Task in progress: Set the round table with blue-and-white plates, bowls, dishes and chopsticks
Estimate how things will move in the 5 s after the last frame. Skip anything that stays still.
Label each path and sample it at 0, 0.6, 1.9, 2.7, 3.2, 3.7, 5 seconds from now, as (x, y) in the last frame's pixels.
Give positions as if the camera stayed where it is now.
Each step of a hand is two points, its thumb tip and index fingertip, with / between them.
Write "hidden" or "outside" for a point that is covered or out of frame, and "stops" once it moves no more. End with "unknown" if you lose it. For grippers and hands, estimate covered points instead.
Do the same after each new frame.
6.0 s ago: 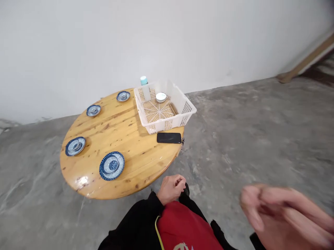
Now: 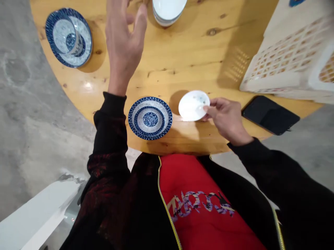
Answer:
small white dish: (194, 106) (184, 130) (181, 130) stops
small white dish: (169, 6) (169, 6) (169, 6) (169, 6) outside hidden (101, 85)
right hand: (200, 106)/(203, 106) (190, 130)/(191, 130) (190, 138)/(193, 141) (179, 85)/(178, 89) (173, 8)/(175, 16) unknown

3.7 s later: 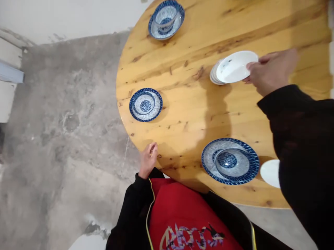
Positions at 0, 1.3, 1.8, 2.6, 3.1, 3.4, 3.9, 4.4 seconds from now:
small white dish: (216, 72) (216, 72) (216, 72) (216, 72) (225, 65) (220, 72) (191, 100) (137, 137)
small white dish: hidden (216, 72) (216, 72) (216, 72) (218, 71) (214, 77) (186, 102) (135, 138)
left hand: (156, 145)/(158, 143) (154, 131)/(152, 135) (152, 132)/(151, 136) (149, 130)/(149, 134) (137, 127)/(139, 133) (136, 127)/(138, 132) (135, 123)/(139, 125) (127, 130)/(148, 126)

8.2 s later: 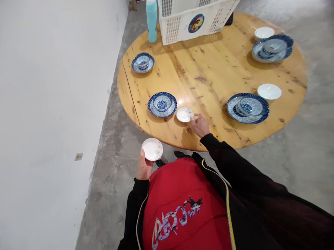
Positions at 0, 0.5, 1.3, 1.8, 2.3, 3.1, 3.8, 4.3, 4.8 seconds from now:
small white dish: (152, 149) (147, 151) (140, 99) (137, 80) (137, 79) (140, 76) stops
left hand: (142, 147)/(148, 141) (140, 149)/(148, 146) (110, 127)/(120, 129) (109, 113)/(119, 118) (129, 87)/(131, 88) (130, 83)/(132, 81) (131, 80)/(131, 83) (137, 79)/(139, 80) (133, 78)/(134, 80)
right hand: (190, 119)/(190, 117) (155, 149)/(156, 152) unknown

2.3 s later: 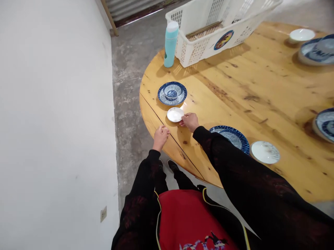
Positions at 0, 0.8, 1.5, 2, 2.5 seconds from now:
left hand: (167, 126)/(167, 126) (168, 121)/(165, 116) (168, 117)/(168, 120) (171, 113)/(173, 113) (168, 114)/(168, 115)
right hand: (181, 119)/(180, 118) (188, 121)/(187, 117) (238, 200)/(230, 196) (261, 240)/(253, 236) (242, 219)/(235, 215)

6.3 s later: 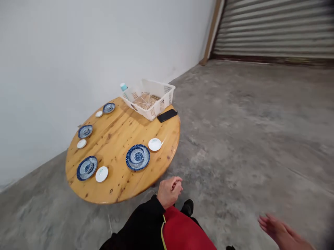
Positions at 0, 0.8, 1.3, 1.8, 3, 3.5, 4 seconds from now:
left hand: (179, 183)/(183, 183) (171, 143)/(173, 141) (155, 140)/(155, 144) (153, 130)/(153, 136) (154, 134)/(155, 139) (154, 133)/(155, 140) (142, 123)/(145, 124)

